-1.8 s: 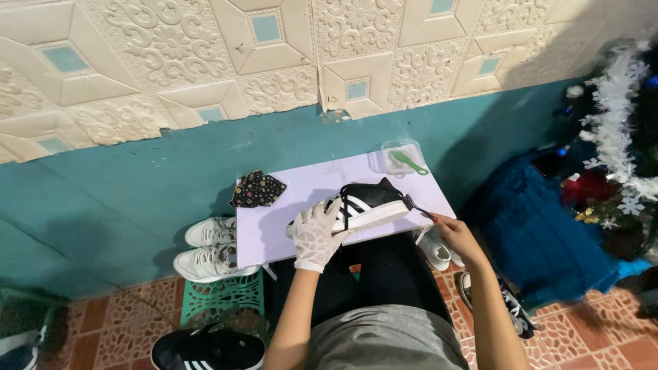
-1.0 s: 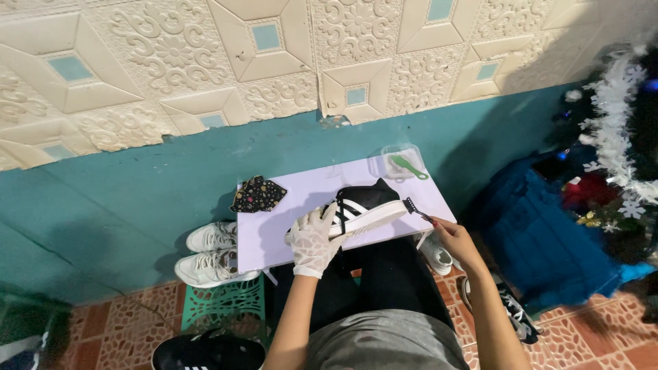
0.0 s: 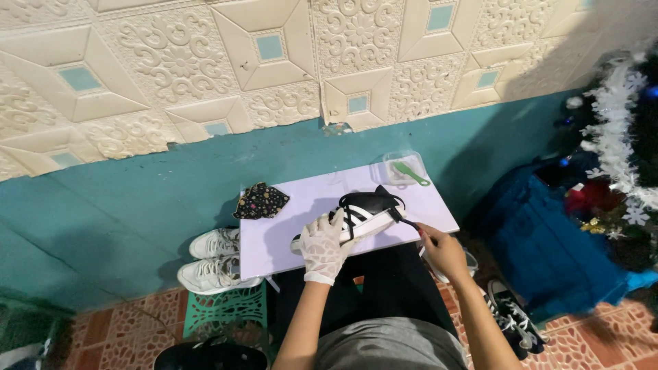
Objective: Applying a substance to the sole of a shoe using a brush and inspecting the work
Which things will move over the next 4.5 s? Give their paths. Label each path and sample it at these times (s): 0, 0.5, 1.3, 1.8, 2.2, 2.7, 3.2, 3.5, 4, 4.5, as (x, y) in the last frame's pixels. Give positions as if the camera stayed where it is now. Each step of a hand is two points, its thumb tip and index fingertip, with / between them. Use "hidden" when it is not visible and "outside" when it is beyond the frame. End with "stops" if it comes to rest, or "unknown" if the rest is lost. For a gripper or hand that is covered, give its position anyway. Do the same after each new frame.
black sneaker with white stripes and white sole: (352, 221) (350, 220) (349, 219) (355, 218) (340, 217) (307, 203) (323, 195) (321, 197) stops
black toothbrush: (412, 224) (413, 221) (392, 227) (357, 241) (374, 216) (406, 175) (404, 180) (407, 168) (406, 179) (408, 183)
left hand: (355, 243)/(339, 212) (356, 243)/(340, 211) (356, 242)/(337, 209) (331, 249)/(332, 218) (319, 250)/(309, 221) (305, 174)/(296, 154) (331, 151)/(328, 141) (325, 155)/(335, 144) (283, 124)/(329, 140) (285, 127)/(329, 149)
right hand: (420, 233)/(416, 225) (422, 231)/(420, 223) (394, 230)/(390, 222) (347, 251)/(353, 246) (368, 225)/(370, 224) (411, 186)/(409, 176) (408, 191)/(402, 183) (414, 178)/(407, 166) (415, 196)/(408, 179) (413, 197)/(413, 188)

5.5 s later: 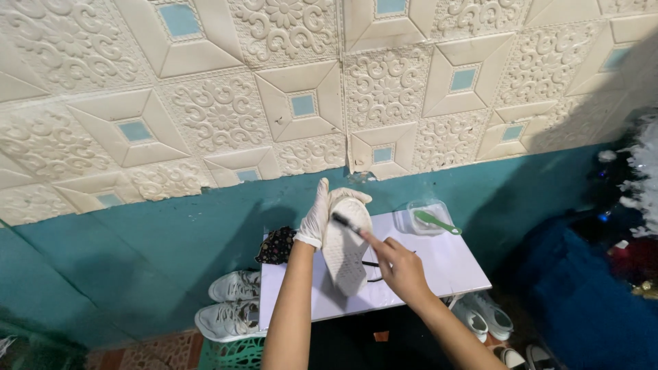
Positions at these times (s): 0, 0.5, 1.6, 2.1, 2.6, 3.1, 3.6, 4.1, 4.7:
black sneaker with white stripes and white sole: (347, 246) (350, 251) (352, 256) (351, 254) (351, 259) (356, 259) (362, 264) stops
black toothbrush: (359, 231) (357, 240) (366, 245) (375, 244) (383, 246) (385, 254) (394, 252) (391, 254) (398, 257)
left hand: (323, 178)/(366, 201) (335, 180)/(372, 198) (359, 197)/(374, 202) (354, 198)/(370, 200) (357, 202)/(374, 204) (360, 205)/(378, 209) (371, 206)/(392, 215) (366, 205)/(387, 213) (375, 210)/(394, 217)
right hand: (378, 254)/(365, 231) (381, 259)/(361, 244) (385, 268)/(369, 247) (395, 273)/(381, 248) (400, 274)/(389, 248) (395, 271)/(390, 279) (404, 270)/(401, 277) (403, 271)/(399, 276) (410, 275)/(408, 283)

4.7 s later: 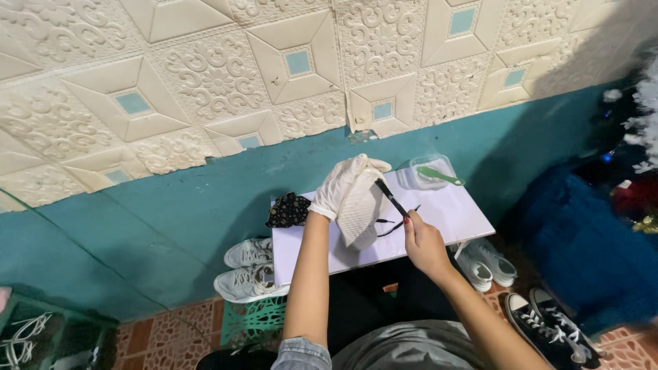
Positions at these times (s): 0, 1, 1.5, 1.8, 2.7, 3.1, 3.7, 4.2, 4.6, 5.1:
black toothbrush: (396, 203) (387, 218) (390, 213) (389, 212) (382, 231) (379, 222) (373, 228) stops
right hand: (408, 218)/(406, 227) (397, 232)/(391, 239) (396, 226)/(393, 235) (397, 222)/(394, 232) (391, 241)/(387, 243) (388, 233)/(384, 238) (383, 239)/(380, 242) (384, 235)/(380, 238) (383, 236)/(381, 247) (379, 236)/(377, 250)

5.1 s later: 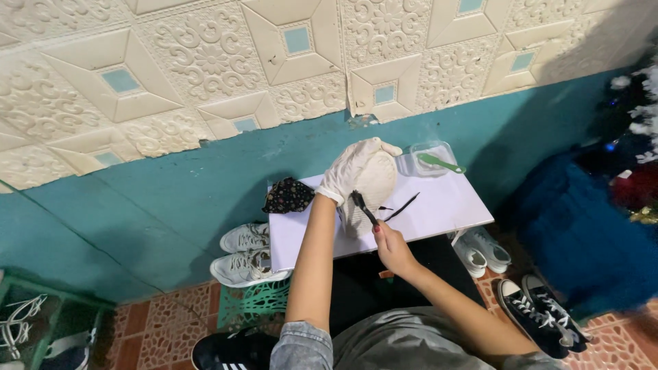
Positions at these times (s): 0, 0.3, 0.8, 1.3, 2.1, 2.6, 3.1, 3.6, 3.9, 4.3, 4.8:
black toothbrush: (370, 215) (378, 197) (424, 200) (431, 174) (431, 181) (382, 195) (371, 209) (367, 210) (373, 203) (365, 215) (367, 218)
left hand: (385, 136)/(397, 147) (386, 137)/(402, 149) (368, 141)/(386, 147) (373, 144)/(385, 145) (371, 144)/(384, 147) (365, 140)/(379, 144) (368, 140)/(379, 143) (372, 140)/(383, 144) (372, 142)/(385, 145) stops
right hand: (379, 223)/(376, 237) (385, 208)/(379, 223) (429, 213)/(419, 225) (434, 181)/(427, 169) (436, 190)/(431, 174) (392, 206)/(388, 207) (379, 222)/(378, 223) (377, 222)/(378, 224) (382, 215)/(385, 219) (379, 223)/(384, 224) (376, 226)/(382, 229)

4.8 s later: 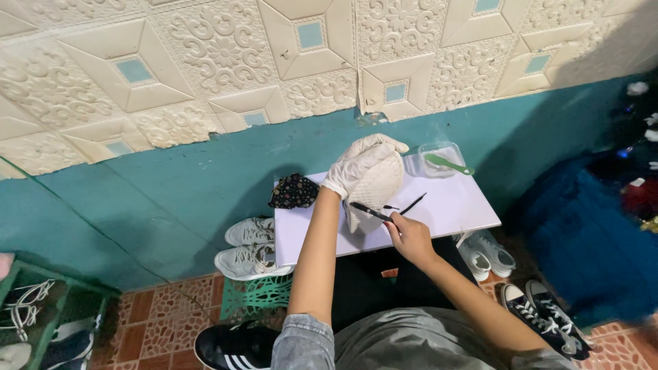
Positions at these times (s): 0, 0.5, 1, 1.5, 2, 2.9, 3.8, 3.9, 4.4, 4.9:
black toothbrush: (377, 215) (381, 209) (385, 206) (382, 210) (382, 213) (383, 213) (379, 224) (384, 221) (383, 227) (393, 219)
right hand: (386, 223)/(392, 227) (390, 217)/(395, 224) (391, 215)/(394, 225) (389, 219)/(392, 227) (387, 221)/(391, 230) (387, 222)/(386, 232) (381, 238)/(379, 249) (386, 232)/(384, 243) (387, 237)/(388, 244) (398, 230)/(400, 227)

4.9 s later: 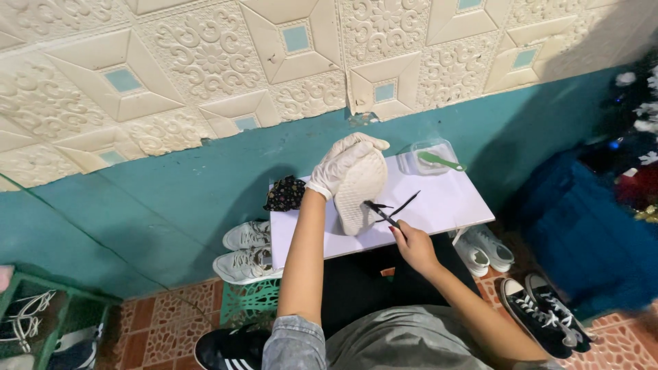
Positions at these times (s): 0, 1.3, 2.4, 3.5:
right hand: (393, 229)/(395, 226) (398, 234)/(398, 236) (392, 233)/(395, 228) (388, 238)/(396, 242)

